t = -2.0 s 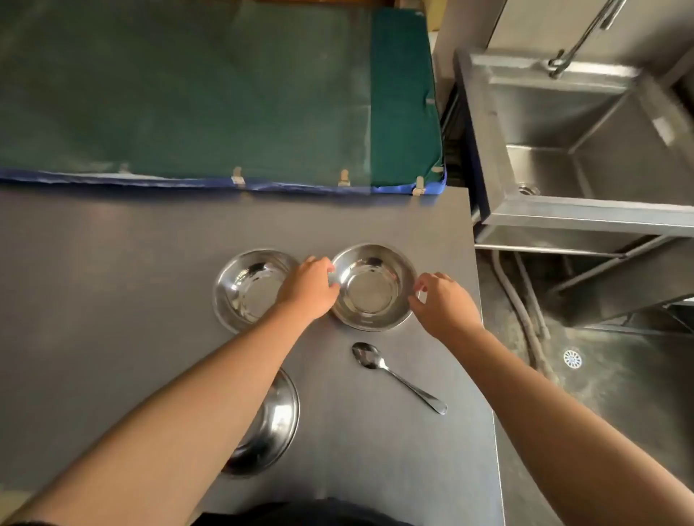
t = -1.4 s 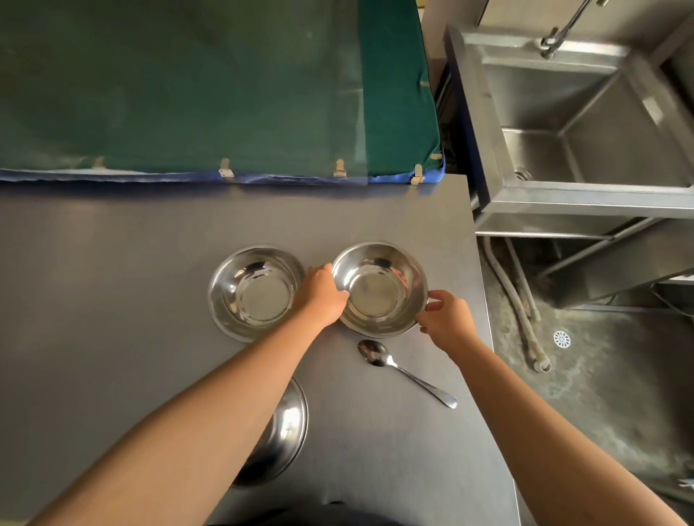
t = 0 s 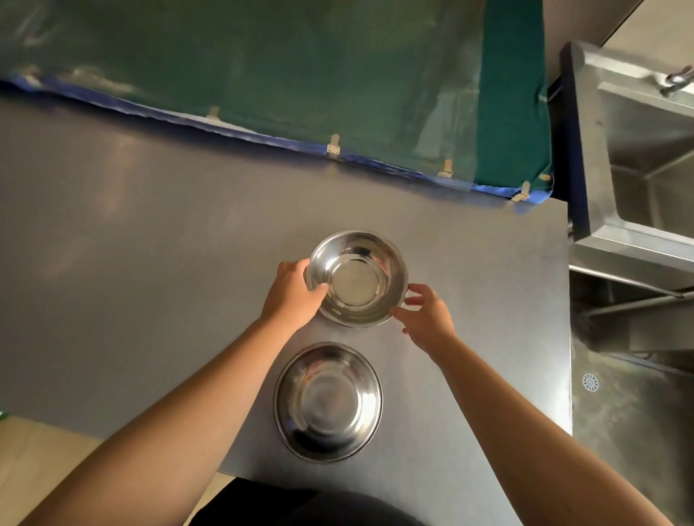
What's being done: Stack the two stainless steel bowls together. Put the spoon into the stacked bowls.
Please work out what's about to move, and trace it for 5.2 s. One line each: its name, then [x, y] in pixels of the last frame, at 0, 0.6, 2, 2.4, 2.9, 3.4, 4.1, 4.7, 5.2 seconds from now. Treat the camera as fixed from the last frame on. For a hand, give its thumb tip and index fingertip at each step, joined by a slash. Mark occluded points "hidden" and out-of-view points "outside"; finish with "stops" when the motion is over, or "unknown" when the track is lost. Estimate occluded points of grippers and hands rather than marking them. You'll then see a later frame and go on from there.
stainless steel bowl: [327, 401] [331, 394] [262, 314] [327, 275] [360, 280] [356, 282] [351, 281] [373, 321] [383, 334]
metal spoon: [480, 386] [480, 386] [480, 386] hidden hidden hidden [468, 373] [482, 404] [450, 351]
left hand: [325, 284]/[309, 262] [313, 403]/[280, 364] [195, 341]/[202, 320] [271, 289]/[265, 260] [310, 275]/[310, 257] [313, 276]/[314, 253] [314, 290]/[314, 252] [341, 336]/[336, 294] [347, 352]/[344, 308]
right hand: [390, 307]/[408, 288] [356, 410]/[380, 381] [291, 348]/[280, 340] [370, 308]/[369, 283] [398, 295]/[402, 280] [398, 288]/[402, 275] [468, 367]/[471, 358] [500, 414]/[489, 406] [465, 367]/[458, 358]

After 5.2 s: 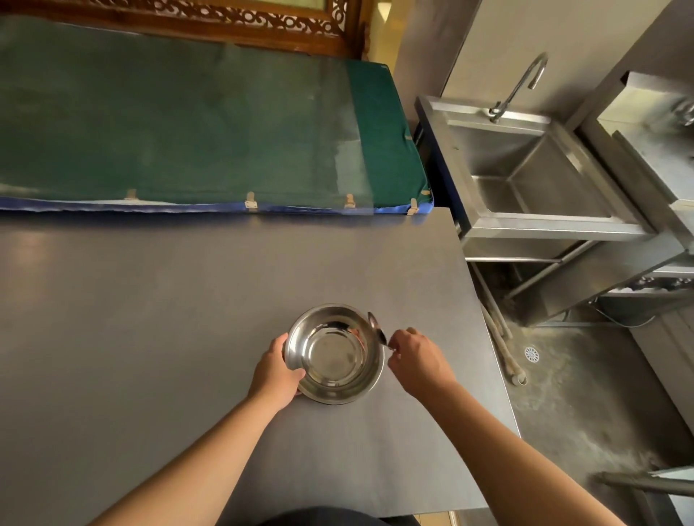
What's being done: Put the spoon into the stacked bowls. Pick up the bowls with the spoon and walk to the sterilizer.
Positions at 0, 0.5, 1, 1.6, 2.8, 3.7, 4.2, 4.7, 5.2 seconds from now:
stainless steel bowl: [334, 354] [330, 352] [332, 356] [334, 363] outside hidden hidden hidden hidden
metal spoon: [385, 342] [333, 359] [342, 366] [351, 378] outside hidden hidden hidden hidden
left hand: [299, 372]/[288, 334] [293, 369]/[285, 347] [292, 350]/[281, 332] [288, 357]/[292, 338] outside unknown
right hand: [399, 350]/[393, 345] [346, 359]/[343, 357] [364, 339]/[367, 331] [381, 369]/[380, 357] outside unknown

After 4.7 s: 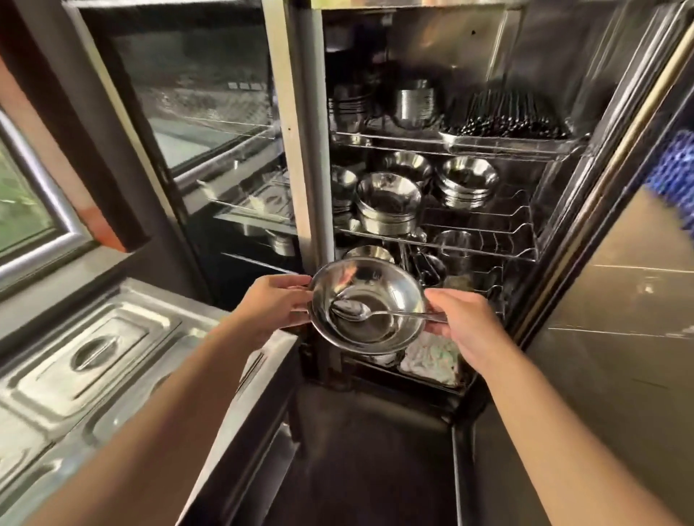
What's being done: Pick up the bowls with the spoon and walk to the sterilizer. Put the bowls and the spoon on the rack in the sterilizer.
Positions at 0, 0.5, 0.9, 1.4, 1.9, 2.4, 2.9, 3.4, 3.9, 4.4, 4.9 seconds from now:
stainless steel bowl: [367, 305] [458, 235] [483, 213] [487, 228] [491, 226] [488, 221] [492, 225] stops
metal spoon: [385, 313] [466, 241] [487, 218] [488, 232] [492, 230] [489, 227] [490, 231] [467, 236] [443, 272] [429, 283] [424, 283]
left hand: [315, 299]/[314, 287] [421, 215]/[422, 214] [466, 190]/[463, 194] [473, 209]/[464, 211] [474, 216]/[468, 209] [437, 250]/[436, 228] [419, 265]/[419, 236] [411, 274]/[417, 237] stops
right hand: [425, 295]/[420, 296] [502, 234]/[496, 235] [516, 215]/[514, 209] [509, 234]/[506, 237] [506, 235]/[517, 234] [499, 227]/[513, 218] [503, 240]/[498, 241] [476, 238]/[471, 238] [451, 285]/[446, 289] [435, 288]/[431, 288] [431, 287]/[432, 289]

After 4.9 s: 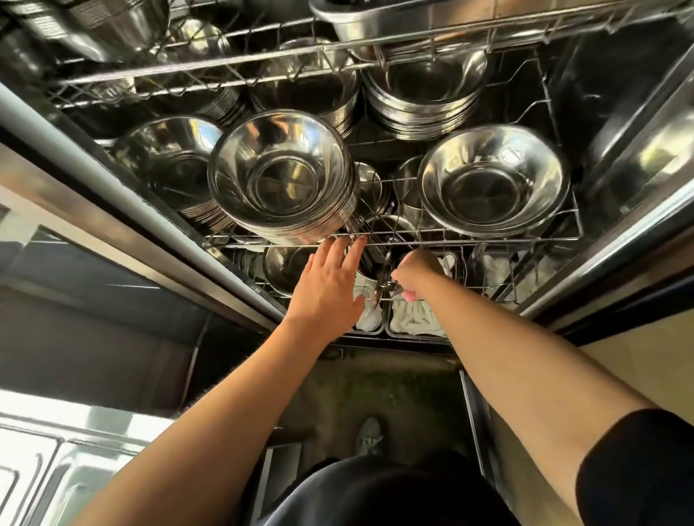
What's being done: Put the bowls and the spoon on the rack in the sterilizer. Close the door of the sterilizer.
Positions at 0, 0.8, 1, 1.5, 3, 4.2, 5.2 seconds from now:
stainless steel bowl: [493, 180] [489, 179] [483, 178] [479, 180] [421, 193] stops
left hand: [365, 293]/[358, 231] [410, 258]/[393, 221] [449, 238]/[436, 178] [472, 232]/[448, 167] [407, 238]/[386, 218] [395, 300]/[382, 263] unknown
right hand: [402, 276]/[404, 276] [472, 237]/[482, 223] [485, 232]/[525, 165] [485, 243]/[527, 158] [477, 186]/[482, 156] [499, 284]/[510, 273] unknown

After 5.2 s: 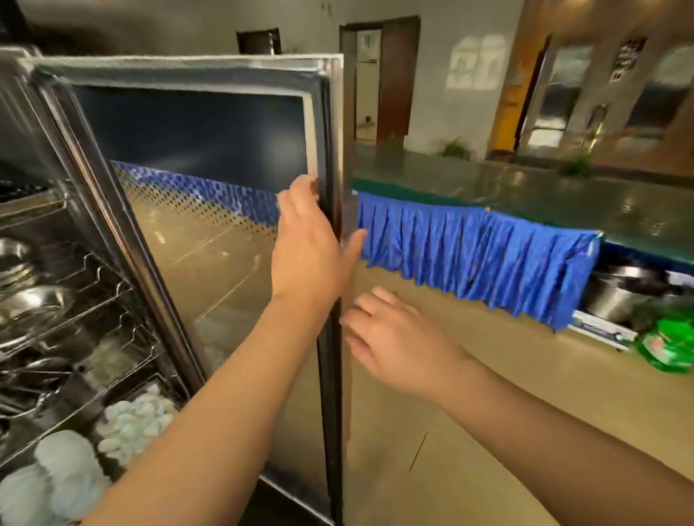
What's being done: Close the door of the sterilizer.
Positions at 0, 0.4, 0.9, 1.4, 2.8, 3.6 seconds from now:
glass sterilizer door with steel frame: [211, 271] [193, 323] outside outside outside outside
left hand: [365, 233]/[320, 188] [303, 276]/[244, 215] outside outside outside outside
right hand: [352, 337]/[352, 326] [322, 311]/[337, 268] [21, 458]/[62, 378] outside outside outside

